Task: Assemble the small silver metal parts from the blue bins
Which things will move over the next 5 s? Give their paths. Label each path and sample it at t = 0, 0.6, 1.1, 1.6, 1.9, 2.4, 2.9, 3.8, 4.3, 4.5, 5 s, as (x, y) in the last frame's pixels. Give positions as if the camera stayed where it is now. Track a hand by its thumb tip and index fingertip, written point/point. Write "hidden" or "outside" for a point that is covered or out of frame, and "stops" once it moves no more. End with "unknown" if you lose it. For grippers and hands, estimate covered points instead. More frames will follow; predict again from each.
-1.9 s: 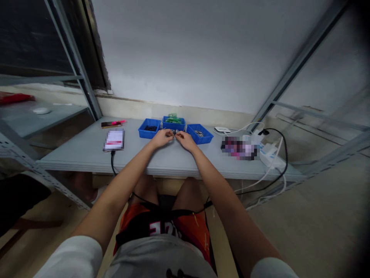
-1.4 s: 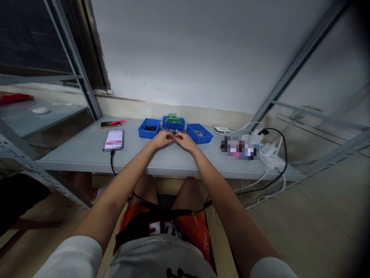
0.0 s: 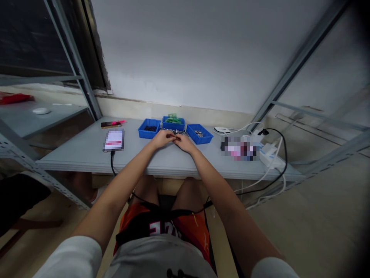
small silver metal part: (175, 137) (173, 136) (175, 137) (174, 137) (174, 136) (176, 136) (166, 129) hidden hidden hidden hidden
left hand: (175, 138)/(176, 138) (172, 138)/(173, 138) (175, 138)/(177, 137) (173, 140)/(174, 140) (173, 137)/(174, 138) (175, 137)/(175, 137) (167, 128)/(166, 129) (172, 141)/(172, 141) stops
right hand: (173, 140)/(171, 140) (176, 137)/(175, 137) (174, 140)/(172, 139) (177, 136)/(176, 136) (176, 140)/(174, 140) (174, 139)/(173, 139) (180, 135)/(178, 132) (183, 139)/(180, 137) (186, 138)/(182, 136) (181, 139)/(177, 137) (178, 141)/(175, 141)

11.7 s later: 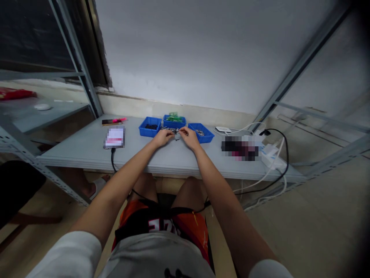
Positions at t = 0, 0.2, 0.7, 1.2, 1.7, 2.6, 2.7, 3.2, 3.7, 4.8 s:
right hand: (180, 132)/(178, 132) (178, 137)/(177, 137) (180, 132)/(179, 132) (180, 137)/(179, 138) (175, 144)/(174, 145) (175, 139)/(174, 139) (175, 140)/(173, 139) (178, 136)/(177, 138) (176, 139)/(175, 141) (174, 141)/(172, 142)

